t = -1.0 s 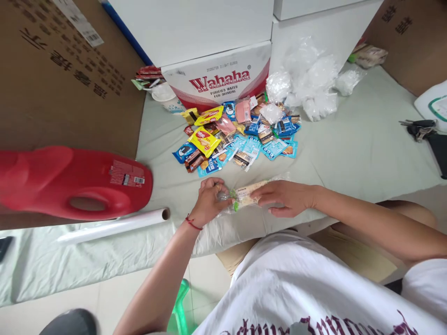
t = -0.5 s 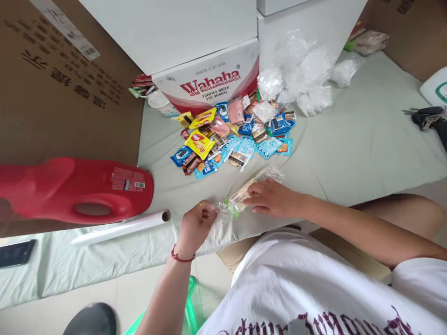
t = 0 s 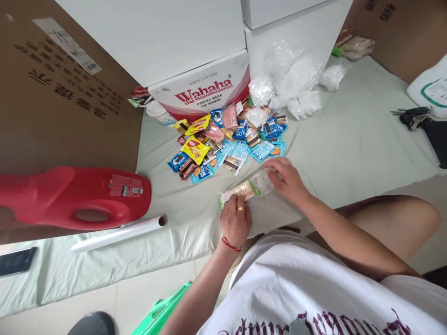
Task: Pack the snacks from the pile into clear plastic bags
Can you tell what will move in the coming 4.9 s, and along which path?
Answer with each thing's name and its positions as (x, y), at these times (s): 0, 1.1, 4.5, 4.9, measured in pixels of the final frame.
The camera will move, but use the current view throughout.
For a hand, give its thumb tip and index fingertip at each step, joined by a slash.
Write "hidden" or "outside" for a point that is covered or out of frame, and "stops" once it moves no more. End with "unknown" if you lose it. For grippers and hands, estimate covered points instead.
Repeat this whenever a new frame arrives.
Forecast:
green snack packet in clear wrap: (239, 194) (236, 191) (346, 54) (346, 54)
left hand: (245, 204)/(245, 196) (220, 211)/(224, 208) (212, 213)/(208, 198) (214, 209)/(213, 203)
right hand: (263, 175)/(257, 171) (239, 205)/(231, 192) (319, 75)/(316, 71) (254, 113)/(255, 115)

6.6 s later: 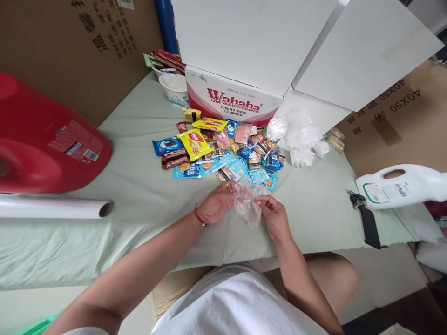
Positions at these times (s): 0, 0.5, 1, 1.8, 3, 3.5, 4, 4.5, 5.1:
clear plastic sheet: (248, 204) (250, 198) (253, 195) (247, 196) (262, 218) (283, 234) (268, 229) (276, 242) (275, 242)
left hand: (238, 194)/(238, 189) (233, 194)/(237, 189) (224, 175)/(220, 176) (225, 171)/(219, 176) (254, 251)/(241, 268) (269, 255)/(263, 267) (266, 214)/(262, 215) (268, 218)/(261, 219) (268, 219)/(254, 222)
right hand: (258, 201)/(259, 198) (253, 200)/(254, 194) (282, 214)/(284, 217) (262, 210)/(261, 209) (281, 212)/(280, 212) (284, 240)/(284, 244) (274, 244)/(271, 247) (276, 216)/(274, 218) (273, 218)/(273, 221)

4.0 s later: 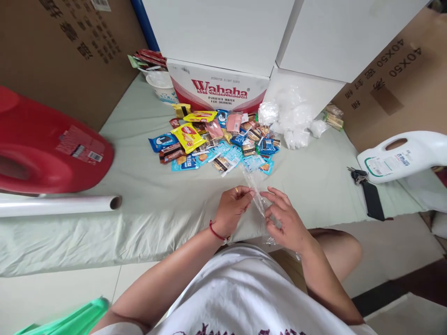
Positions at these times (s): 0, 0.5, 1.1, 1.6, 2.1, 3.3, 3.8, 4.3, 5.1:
clear plastic sheet: (263, 207) (270, 217) (269, 217) (280, 207) (276, 217) (235, 206) (254, 210) (242, 208) (245, 205)
yellow Nabati wafer packets: (188, 137) (188, 137) (188, 137) (188, 137) (188, 137) (188, 137) (188, 137) (188, 137) (187, 109)
left hand: (258, 192)/(256, 195) (260, 196)/(255, 199) (260, 196)/(249, 202) (239, 175)/(256, 187) (265, 191)/(262, 197) (200, 169)/(190, 165) (228, 197)/(231, 184) stops
right hand: (269, 220)/(266, 222) (268, 193)/(268, 197) (266, 196)/(267, 200) (301, 196)/(297, 199) (291, 197)/(288, 199) (275, 177)/(276, 183) (280, 175)/(279, 176) (207, 146)/(208, 142) (196, 124)/(195, 104)

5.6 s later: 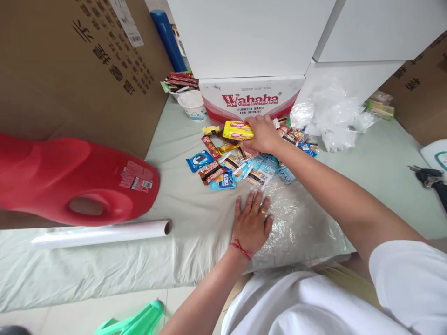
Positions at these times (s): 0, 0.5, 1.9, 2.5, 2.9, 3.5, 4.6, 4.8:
yellow Nabati wafer packets: (238, 130) (296, 217) (288, 212) (296, 212) stops
right hand: (243, 143)/(246, 123) (300, 230)/(292, 202) (291, 228)/(284, 199) (319, 264)/(315, 225) (325, 255)/(318, 257) (306, 207)/(303, 212) (306, 199)/(313, 203) (306, 198)/(317, 204)

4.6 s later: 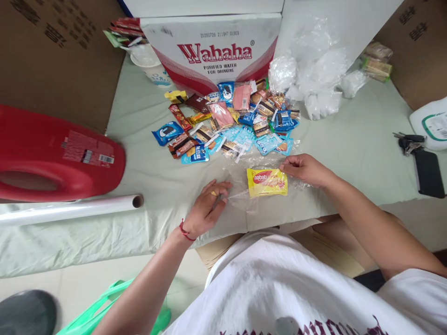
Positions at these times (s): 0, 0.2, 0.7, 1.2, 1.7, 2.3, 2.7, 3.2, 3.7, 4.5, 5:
clear plastic sheet: (262, 189) (262, 189) (260, 179) (262, 175) (260, 175) (263, 176) (261, 178) (263, 181) (261, 182) (280, 185) (280, 186)
yellow Nabati wafer packets: (267, 181) (267, 182) (266, 181) (259, 181) (256, 183) (265, 181) stops
left hand: (223, 201)/(228, 198) (234, 212)/(237, 192) (223, 179)/(220, 196) (221, 171)/(219, 191) (252, 212)/(265, 210) (255, 184)/(259, 177) (255, 184)/(260, 175) (230, 171)/(220, 154) unknown
right hand: (277, 169)/(286, 174) (277, 168)/(289, 175) (277, 166)/(292, 173) (259, 173)/(257, 171) (257, 173)/(256, 174) (265, 153)/(257, 132) (257, 146)/(256, 150) (253, 192)/(248, 185) (261, 199)/(249, 193) (310, 183)/(300, 180) (308, 187)/(309, 191)

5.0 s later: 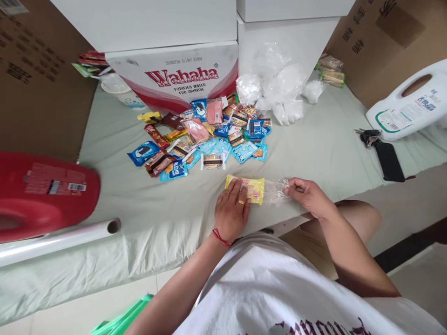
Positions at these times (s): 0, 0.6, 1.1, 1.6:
clear plastic sheet: (258, 191) (248, 189) (243, 188) (244, 186)
left hand: (247, 200)/(250, 186) (247, 202)/(255, 192) (231, 206)/(239, 194) (246, 210)/(251, 190)
right hand: (282, 188)/(286, 192) (256, 187)/(262, 192) (238, 206)/(233, 191) (273, 205)/(266, 205)

